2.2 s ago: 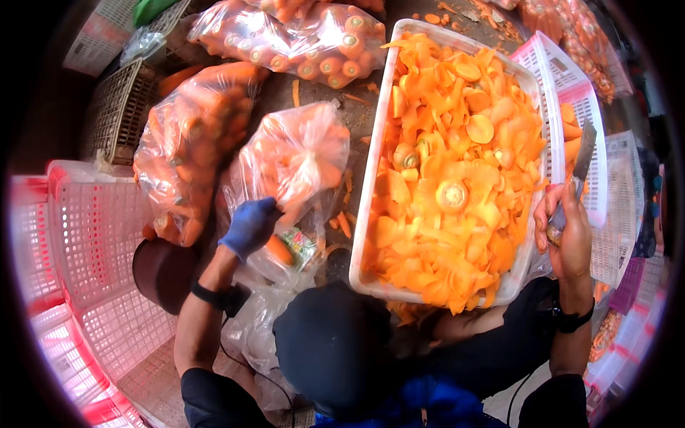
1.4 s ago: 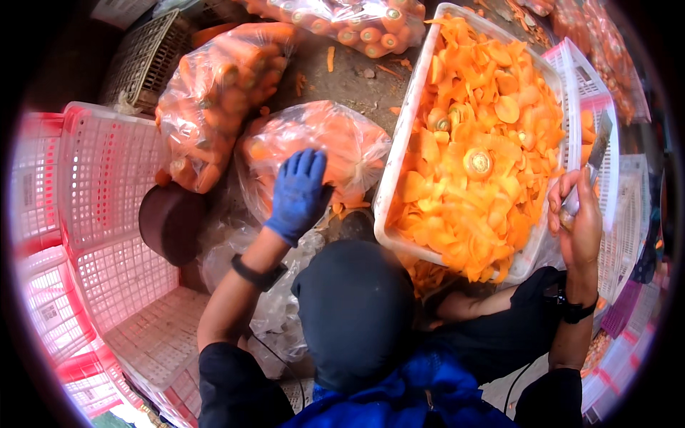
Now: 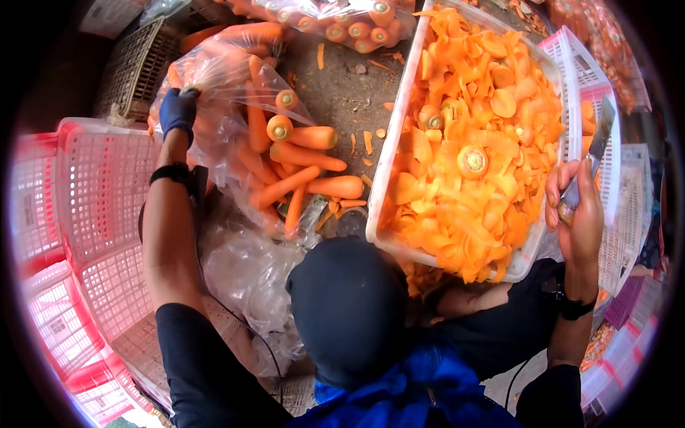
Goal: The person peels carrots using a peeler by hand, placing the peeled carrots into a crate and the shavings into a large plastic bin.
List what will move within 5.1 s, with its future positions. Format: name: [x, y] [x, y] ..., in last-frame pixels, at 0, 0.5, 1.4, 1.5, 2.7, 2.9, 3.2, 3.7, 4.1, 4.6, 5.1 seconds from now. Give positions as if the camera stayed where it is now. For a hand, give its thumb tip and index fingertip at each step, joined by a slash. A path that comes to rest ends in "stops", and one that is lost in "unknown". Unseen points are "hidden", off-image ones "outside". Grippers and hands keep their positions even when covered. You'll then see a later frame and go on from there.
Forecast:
metal peeler knife: [588, 163] [586, 161] [567, 191] [566, 186] [570, 189] [571, 191] [516, 194] [498, 223] [481, 252] [558, 154] [547, 139]
open clear plastic bag of carrots: [246, 139] [281, 140] stops
long carrot: [287, 186] [290, 190] [207, 251] [187, 263] [432, 392] [440, 368] [428, 299] [395, 269] [411, 263] [427, 257] [433, 268]
left hand: [196, 83]/[184, 87] [322, 189]/[321, 174] [177, 286]/[178, 278] [160, 315]/[159, 304] [470, 381]/[482, 360] [441, 354]/[465, 353] [417, 326]/[443, 323] [394, 297]/[420, 296] [410, 275]/[438, 282] [415, 275]/[439, 284] [424, 282]/[440, 294]
right hand: [590, 159]/[566, 182] [588, 159]/[565, 181] [572, 159]/[561, 177] [572, 154]/[560, 172] [561, 230]/[522, 238] [539, 232]/[497, 229] [497, 223]/[473, 219] [462, 246]/[447, 240] [441, 290]/[436, 285] [521, 170]/[515, 167] [517, 155]/[511, 149]

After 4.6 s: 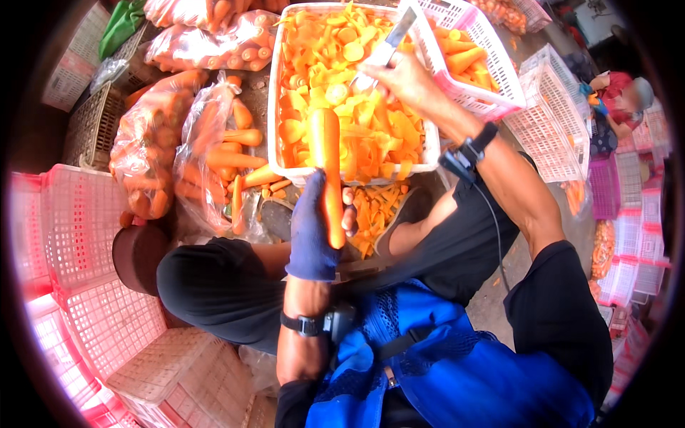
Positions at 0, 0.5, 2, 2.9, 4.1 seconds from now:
metal peeler knife: [385, 48] [374, 45] [338, 116] [362, 74] [377, 64]
long carrot: [330, 173] [341, 183] [341, 192] stops
left hand: [313, 175]/[342, 182] [326, 183]/[353, 196] [325, 184]/[353, 199] [325, 188]/[351, 199] [326, 192]/[357, 205]
right hand: [362, 72]/[362, 75] [355, 66]/[356, 69] [328, 148]/[329, 153] [343, 105]/[347, 112] [355, 83]/[356, 94]

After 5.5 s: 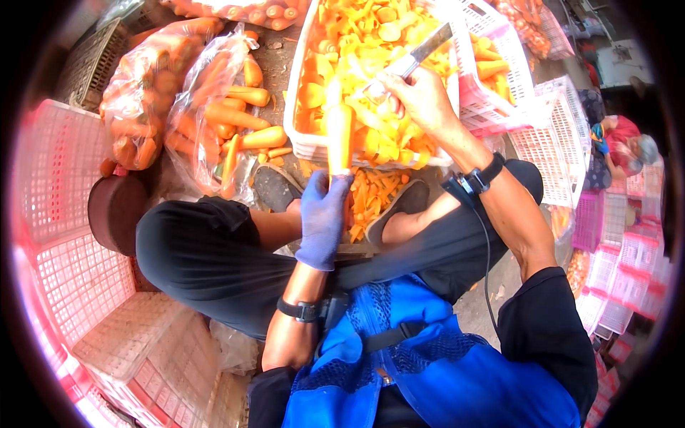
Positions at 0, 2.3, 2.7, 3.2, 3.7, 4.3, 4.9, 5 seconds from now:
metal peeler knife: [407, 64] [423, 77] [405, 75] [495, 51] [476, 26] [465, 33] [444, 57] [421, 95]
long carrot: [339, 150] [379, 161] [385, 204] [410, 192] [396, 183] [384, 186] [382, 195] [384, 201]
left hand: [347, 172]/[347, 182] [350, 183]/[371, 168] [365, 182]/[422, 204] [386, 186]/[432, 192] [370, 176]/[408, 189] [362, 180]/[398, 186] [375, 191]/[397, 186] [387, 196]/[399, 185]
right hand: [382, 76]/[379, 83] [398, 89]/[390, 95] [390, 101]/[394, 108] [460, 60]/[446, 67] [444, 33]/[440, 42] [430, 47]/[423, 59] [425, 68]/[417, 78] [401, 126]/[393, 130]

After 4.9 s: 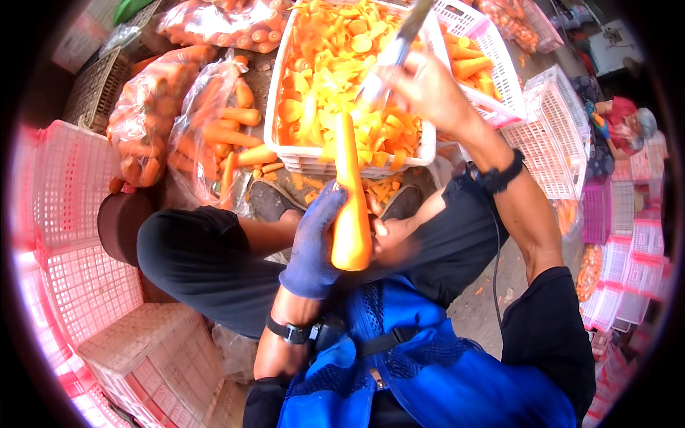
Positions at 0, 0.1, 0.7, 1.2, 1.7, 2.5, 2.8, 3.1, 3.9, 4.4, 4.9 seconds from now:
metal peeler knife: [394, 56] [371, 95] [351, 123] [349, 126] [372, 75] [384, 88] [406, 46] [370, 109] [420, 44] [371, 94] [339, 96]
long carrot: [348, 195] [350, 200] [352, 206] [346, 198] [358, 176] [350, 203] [354, 195] [351, 204] [351, 179] [342, 185] [327, 159]
left hand: [337, 190]/[365, 185] [348, 194]/[367, 184] [368, 205]/[365, 191] [365, 207]/[347, 184] [368, 207]/[342, 179] [329, 189]/[369, 192] [341, 197]/[369, 199] [347, 198]/[359, 196] [356, 207]/[346, 197] [338, 186]/[348, 178] [335, 160]/[330, 153]
right hand: [375, 70]/[373, 80] [353, 126]/[351, 132] [342, 148]/[345, 151] [344, 150]/[347, 155] [353, 74]/[345, 80] [364, 108]/[356, 113] [393, 58]/[391, 70] [357, 126]/[353, 133] [397, 51]/[392, 61] [384, 111]/[382, 99] [351, 110]/[348, 101]

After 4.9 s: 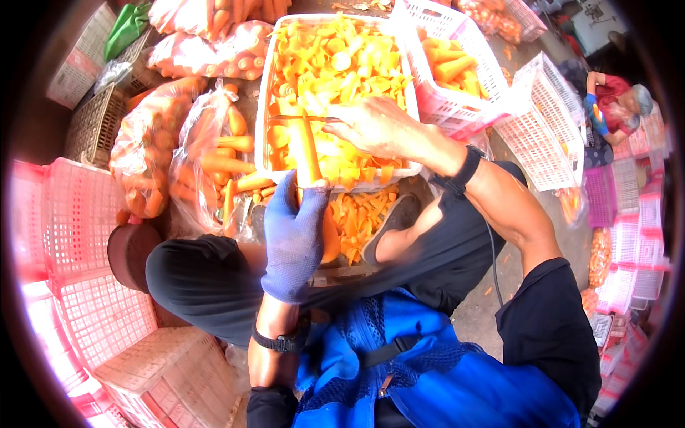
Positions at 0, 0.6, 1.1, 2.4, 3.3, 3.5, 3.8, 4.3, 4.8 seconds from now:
metal peeler knife: [319, 119] [369, 85] [361, 117] [364, 91] [398, 67] [385, 78] [376, 81] [363, 131] [370, 137]
long carrot: [312, 182] [271, 156] [293, 155] [337, 204] [348, 211] [349, 212] [355, 219] [327, 195] [330, 201]
left hand: [319, 182]/[316, 175] [253, 152]/[280, 141] [276, 160]/[272, 143] [331, 184]/[360, 184] [369, 196]/[371, 198] [369, 196]/[368, 197] [381, 214]/[377, 208] [342, 177]/[345, 183] [344, 180]/[356, 188]
right hand: [332, 132]/[329, 122] [356, 99]/[355, 116] [347, 121]/[337, 123] [368, 107]/[360, 119] [387, 63]/[383, 70] [364, 84]/[366, 93] [360, 90]/[359, 97] [369, 139]/[374, 133] [373, 149]/[376, 137]

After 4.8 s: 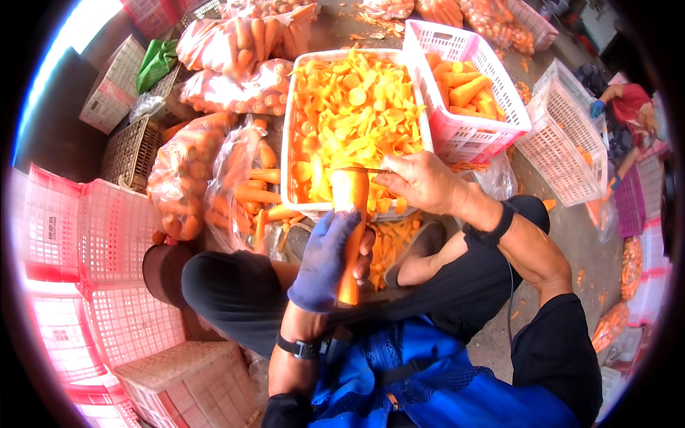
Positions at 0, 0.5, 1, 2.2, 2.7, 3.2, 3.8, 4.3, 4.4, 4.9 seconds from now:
metal peeler knife: [380, 170] [378, 172] [377, 163] [395, 145] [520, 78] [423, 111] [408, 125] [404, 124] [402, 125] [402, 99]
long carrot: [350, 230] [345, 225] [350, 202] [375, 189] [467, 88] stops
long carrot: [281, 212] [281, 212] [281, 212] [281, 212] [281, 212] [279, 210] [290, 215] [267, 205] [242, 204] [127, 237]
left hand: [353, 211]/[367, 218] [362, 210]/[362, 215] [369, 203]/[366, 201] [385, 205]/[368, 183] [183, 192]/[183, 187] [264, 234]/[258, 220] [286, 223]/[281, 215] [274, 220]/[265, 215] [252, 215]/[246, 211] [124, 241]/[143, 227]
right hand: [382, 181]/[386, 170] [372, 182]/[372, 175] [371, 176]/[362, 162] [385, 169]/[387, 169] [509, 69]/[504, 78] [415, 100]/[406, 113] [400, 122]/[393, 139] [399, 117]/[390, 140] [395, 116]/[384, 136] [389, 105]/[382, 98]

